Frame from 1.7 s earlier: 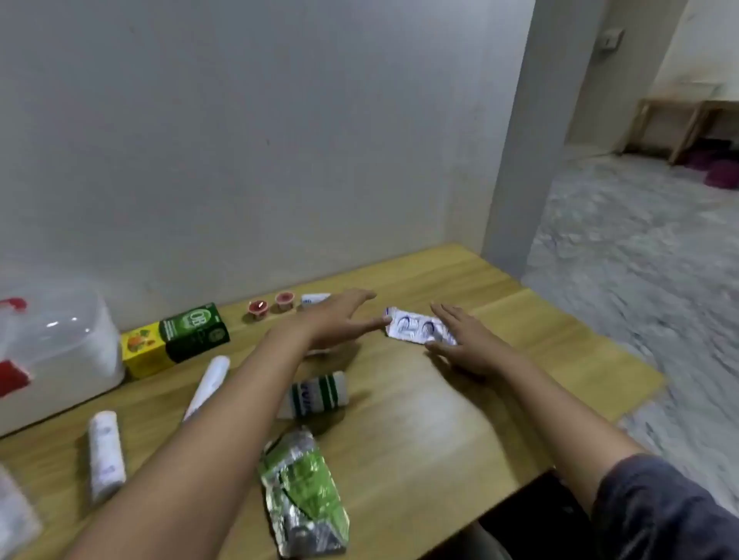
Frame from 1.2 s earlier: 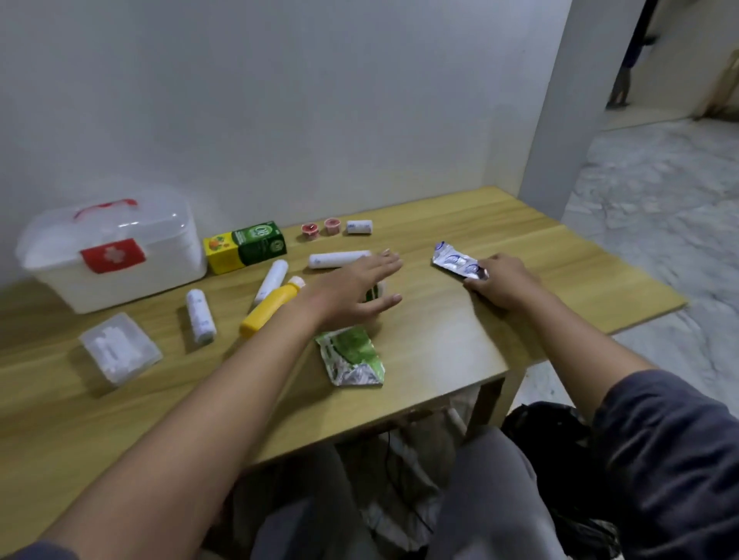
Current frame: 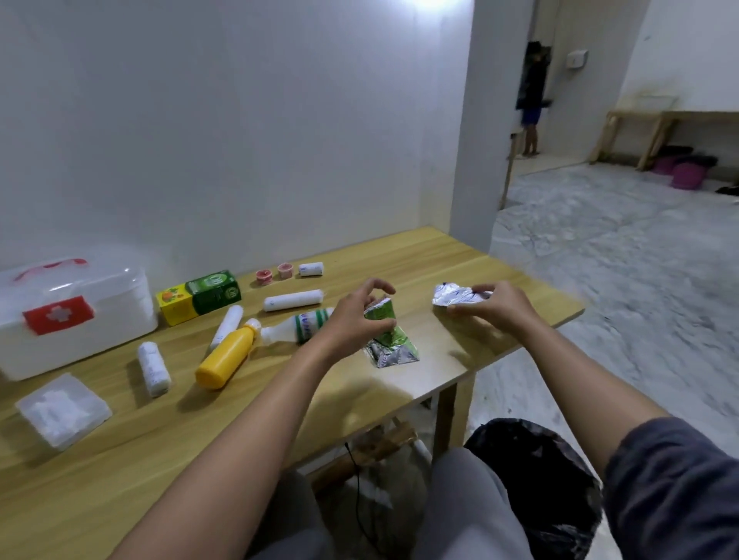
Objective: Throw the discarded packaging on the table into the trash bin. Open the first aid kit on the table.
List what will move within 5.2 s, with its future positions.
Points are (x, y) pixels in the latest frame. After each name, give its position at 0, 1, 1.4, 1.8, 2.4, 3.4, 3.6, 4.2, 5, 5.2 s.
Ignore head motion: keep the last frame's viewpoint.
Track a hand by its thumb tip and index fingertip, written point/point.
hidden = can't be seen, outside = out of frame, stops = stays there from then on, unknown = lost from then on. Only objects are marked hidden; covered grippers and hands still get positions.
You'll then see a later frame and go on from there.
silver blister pack: (457, 296) (616, 437) (575, 463) hidden hidden hidden hidden hidden hidden hidden
green foil packet: (389, 335) (566, 442) (538, 454) hidden hidden hidden hidden hidden hidden hidden
first aid kit with clear lid: (67, 314) (67, 314) (67, 314) (67, 314) (67, 314) (67, 314) (67, 314) (68, 304) (73, 299) (74, 296)
left hand: (396, 322)/(394, 297) (568, 454)/(568, 426) (541, 464)/(541, 439) (550, 443)/(535, 423) (676, 352)/(655, 327) (62, 285)/(29, 245) (35, 325)/outside (49, 325)/outside (56, 318)/outside (56, 319)/outside
right hand: (449, 306)/(469, 290) (624, 457)/(626, 434) (583, 478)/(579, 459) (576, 468)/(581, 452) (694, 366)/(702, 344) (159, 258)/(147, 231) (92, 290)/(75, 252) (74, 319)/(63, 299) (34, 220)/(36, 222) (34, 205)/(40, 209)

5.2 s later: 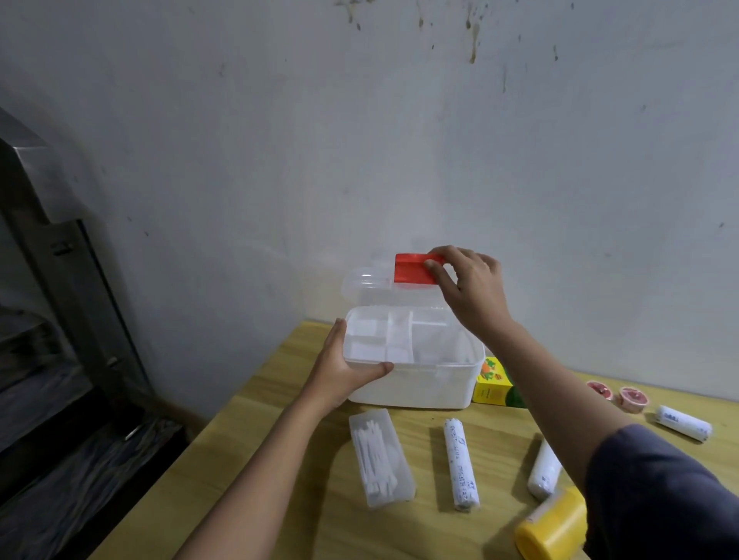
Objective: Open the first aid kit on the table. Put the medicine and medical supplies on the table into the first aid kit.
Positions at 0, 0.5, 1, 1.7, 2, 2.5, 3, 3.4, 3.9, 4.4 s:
green and yellow medicine box: (494, 383) (494, 383) (494, 383) (494, 383) (494, 383) (528, 393) (524, 349) (460, 351) (431, 363) (429, 366)
left hand: (396, 365)/(346, 317) (389, 364)/(359, 317) (390, 371)/(356, 317) (402, 372)/(366, 324) (398, 375)/(361, 325) (399, 385)/(363, 333) (389, 380)/(357, 329) (403, 383)/(366, 334) (398, 383)/(355, 333) (398, 385)/(351, 332)
right hand: (432, 258)/(428, 259) (445, 255)/(441, 251) (485, 251)/(485, 243) (484, 263)/(485, 255) (498, 292)/(502, 277) (525, 405)/(522, 356) (520, 358)/(521, 313) (466, 361)/(460, 322) (433, 379)/(424, 341) (442, 372)/(426, 355)

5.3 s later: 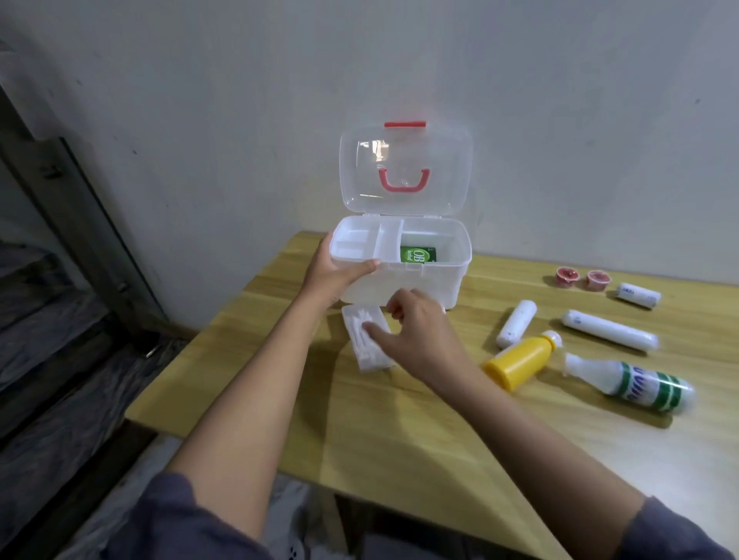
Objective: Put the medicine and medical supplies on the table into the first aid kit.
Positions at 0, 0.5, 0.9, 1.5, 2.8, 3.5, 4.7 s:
clear box of cotton swabs: (366, 336) (383, 337) (450, 272) (428, 247) (413, 255) stops
right hand: (368, 322)/(387, 313) (387, 370)/(402, 346) (451, 314)/(471, 266) (452, 260)/(450, 232) (421, 267)/(415, 238) (434, 250)/(427, 240) (532, 319)/(543, 329)

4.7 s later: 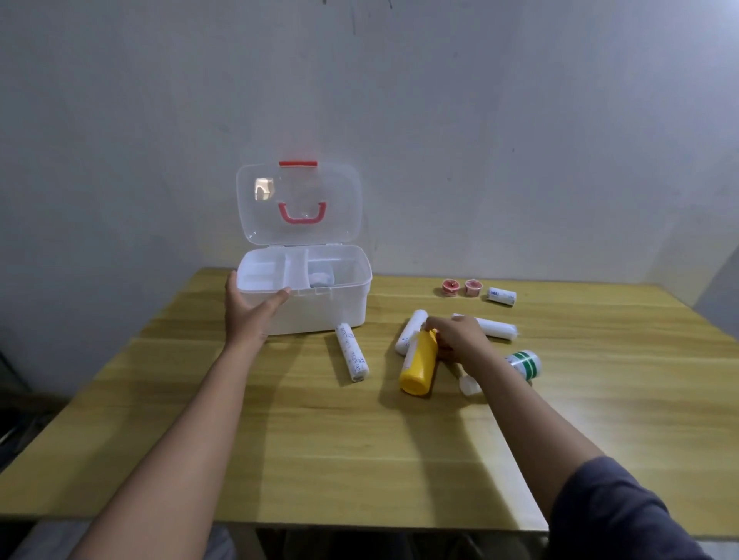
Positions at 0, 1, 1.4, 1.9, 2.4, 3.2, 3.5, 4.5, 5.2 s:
yellow bottle with white cap: (420, 361) (323, 277) stops
white bottle with green label: (514, 368) (514, 368) (514, 368) (514, 368) (489, 387) (351, 254) (339, 269) (349, 273) (349, 273)
white bandage roll: (411, 331) (411, 331) (411, 331) (411, 331) (411, 331) (411, 331) (411, 331) (412, 323) (365, 347)
right hand: (423, 323)/(433, 331) (325, 264)/(330, 264) (325, 278)/(325, 266) (460, 351)/(460, 335) (464, 380)/(464, 370) (346, 236)/(349, 229) (334, 269)/(337, 258) (373, 329)/(412, 313) (359, 355)/(367, 339)

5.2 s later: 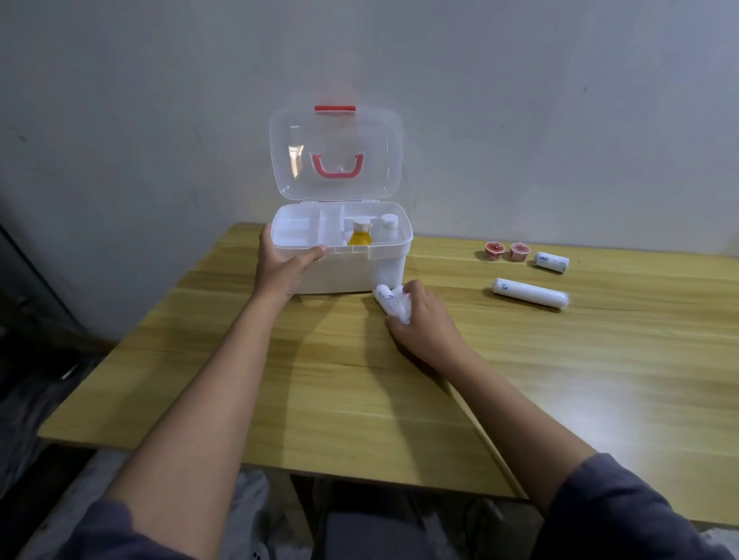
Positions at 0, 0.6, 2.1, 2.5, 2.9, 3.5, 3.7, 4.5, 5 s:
blue-printed bandage roll: (389, 301) (432, 269) (402, 194) (378, 212) stops
white bandage roll: (404, 307) (446, 279) hidden hidden hidden hidden hidden hidden hidden
long white bandage roll: (531, 293) (531, 293) (531, 293) (531, 293) (522, 284) (536, 261) (530, 269) (354, 184) (319, 181)
left hand: (329, 245)/(278, 221) (326, 245)/(276, 221) (328, 248)/(278, 221) (327, 244)/(274, 223) (325, 244)/(273, 227) (323, 248)/(275, 227) (322, 249)/(274, 228) (303, 242)/(288, 226) (290, 239)/(277, 220)
right hand: (396, 315)/(404, 299) (424, 288)/(432, 258) (392, 209)/(395, 178) (420, 213)/(410, 203) (503, 290)/(517, 260) (535, 265)/(542, 258) (532, 273)/(536, 264) (343, 186)/(342, 173) (314, 187)/(323, 190)

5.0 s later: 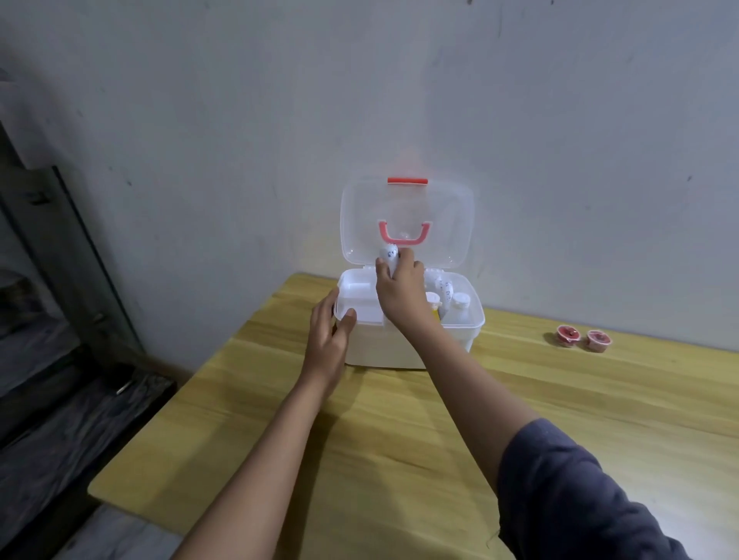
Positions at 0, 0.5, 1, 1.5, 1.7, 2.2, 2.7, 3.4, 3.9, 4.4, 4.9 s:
long white bandage roll: (390, 259) (396, 264) (396, 280) (396, 297) (395, 304) stops
short white bandage roll: hidden hidden (375, 267) (354, 309) (362, 309) stops
pair of small red cups: (583, 338) (583, 338) (583, 338) (583, 338) (583, 338) (583, 338) (506, 330) (371, 253) (355, 283) stops
left hand: (351, 308)/(340, 286) (349, 310)/(338, 286) (350, 309)/(340, 287) (344, 308)/(337, 284) (351, 302)/(339, 279) (362, 300)/(337, 282) (364, 302)/(339, 281) (387, 318)/(355, 285) (379, 324)/(337, 282) (381, 325)/(340, 282) (380, 323)/(344, 281)
right hand: (382, 259)/(389, 260) (390, 264)/(402, 269) (381, 279)/(370, 245) (370, 298)/(356, 283) (412, 258)/(403, 240) (569, 341)/(602, 327) (492, 331)/(505, 330) (355, 262)/(361, 262) (338, 296)/(349, 274) (370, 283)/(362, 267) (362, 278)/(359, 265)

